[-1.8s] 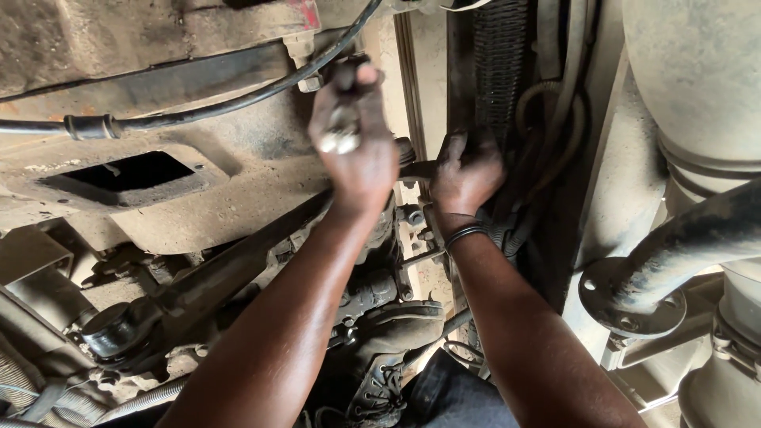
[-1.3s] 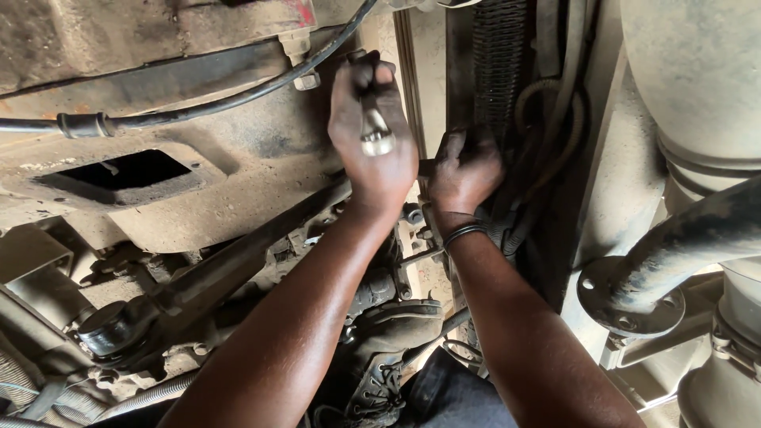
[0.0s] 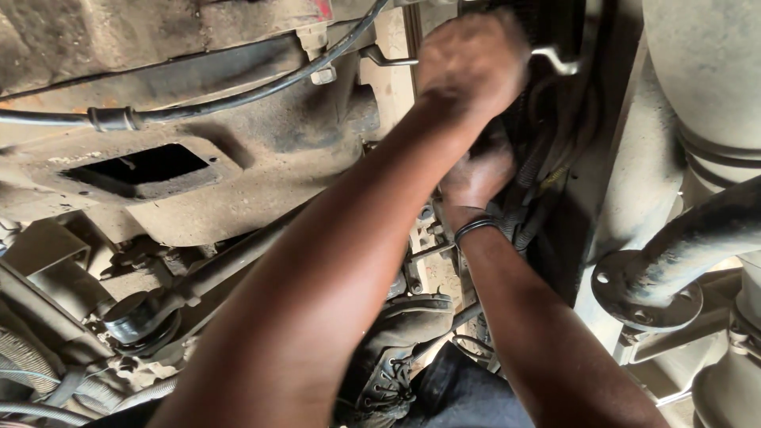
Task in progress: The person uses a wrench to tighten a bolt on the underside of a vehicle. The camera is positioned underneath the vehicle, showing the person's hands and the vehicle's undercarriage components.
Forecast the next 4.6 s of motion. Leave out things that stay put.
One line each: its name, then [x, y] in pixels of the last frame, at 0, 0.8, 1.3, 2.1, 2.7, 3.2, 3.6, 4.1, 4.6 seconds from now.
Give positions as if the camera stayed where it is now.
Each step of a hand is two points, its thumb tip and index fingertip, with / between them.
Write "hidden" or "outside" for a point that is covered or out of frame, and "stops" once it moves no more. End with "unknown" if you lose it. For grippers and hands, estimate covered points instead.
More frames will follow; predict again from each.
offset ring wrench: [466, 57] [471, 61] [351, 125] [389, 112] [433, 97] [463, 57] [459, 61] [467, 91] [357, 115]
left hand: [504, 35]/[491, 46] [472, 64]/[452, 72] [372, 83]/[383, 85] [409, 79]/[407, 78] [459, 46]/[445, 72] [490, 47]/[488, 61] [505, 30]/[489, 58] [469, 87]/[462, 97] [379, 81]/[383, 89]
right hand: [453, 123]/[469, 130] [464, 120]/[475, 121] [468, 124]/[476, 118] [468, 122]/[477, 115] [461, 126]/[471, 120] [453, 117]/[468, 124] [452, 121]/[471, 129] [452, 126]/[459, 133] [466, 125]/[473, 124]

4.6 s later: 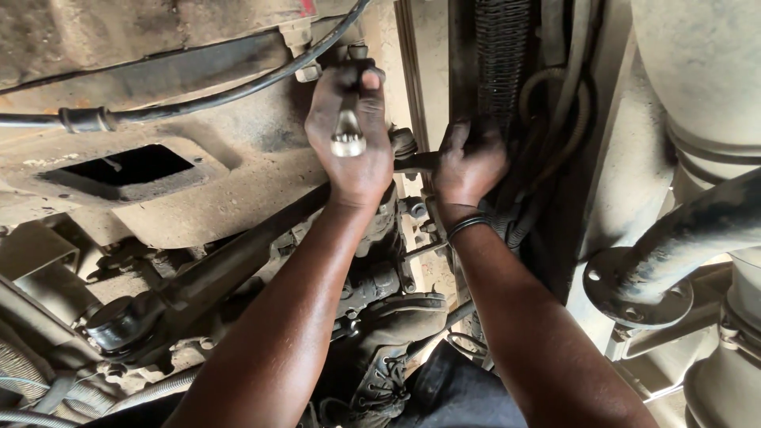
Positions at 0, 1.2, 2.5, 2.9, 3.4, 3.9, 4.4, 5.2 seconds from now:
offset ring wrench: [350, 112] [372, 98] [406, 101] [462, 73] [459, 49] [455, 58] [471, 59] [324, 112]
left hand: [372, 77]/[377, 85] [352, 107]/[353, 77] [462, 60]/[440, 82] [520, 41]/[502, 37] [514, 50]/[500, 56] [522, 36]/[511, 46] [479, 59]/[461, 68] [346, 80]/[356, 73]
right hand: [464, 121]/[471, 120] [462, 119]/[470, 119] [461, 120]/[473, 113] [457, 119]/[475, 119] [446, 118]/[463, 125] [443, 128]/[450, 134] [447, 124]/[460, 126] [460, 121]/[470, 117]

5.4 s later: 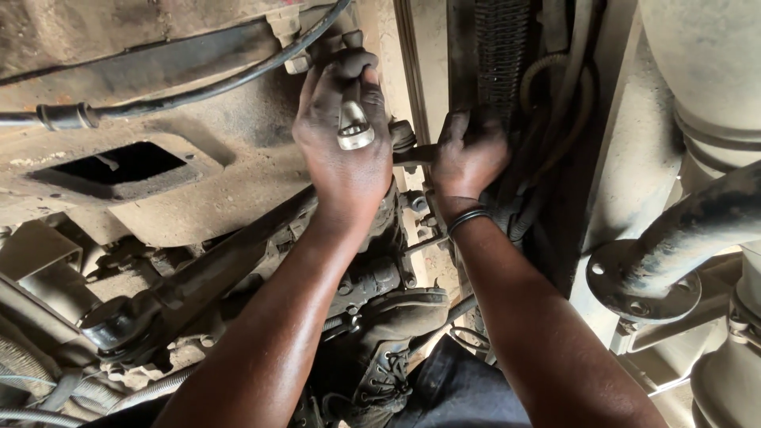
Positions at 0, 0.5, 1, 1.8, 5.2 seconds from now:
offset ring wrench: [352, 105] [349, 114] hidden hidden [389, 60]
left hand: [367, 74]/[374, 65] [412, 94]/[414, 101] [466, 75]/[429, 107] [509, 38]/[470, 61] outside
right hand: [461, 114]/[470, 111] [461, 110]/[472, 109] [453, 103]/[464, 109] [453, 109]/[458, 126] [390, 44]/[385, 36]

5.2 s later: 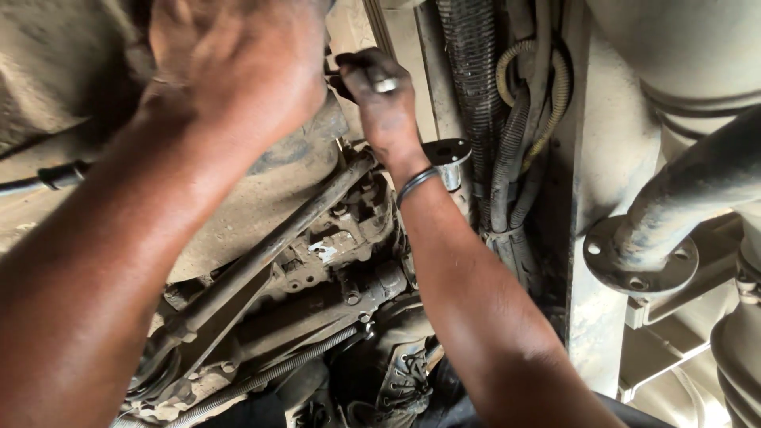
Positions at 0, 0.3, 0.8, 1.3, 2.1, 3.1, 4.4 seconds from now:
offset ring wrench: [361, 78] [373, 64] [370, 68] [354, 82] [370, 69] [373, 72] [379, 68]
left hand: [278, 35]/[280, 41] [284, 45]/[291, 50] [294, 38]/[305, 30] [296, 39]/[300, 29] [289, 26]/[295, 28] [287, 26]/[290, 38] [296, 33]/[295, 40]
right hand: [360, 64]/[354, 57] [390, 44]/[375, 44] [364, 48]/[355, 52] [335, 79]/[331, 70] [359, 56]/[357, 55] [363, 61]/[360, 66] [375, 57]/[364, 61]

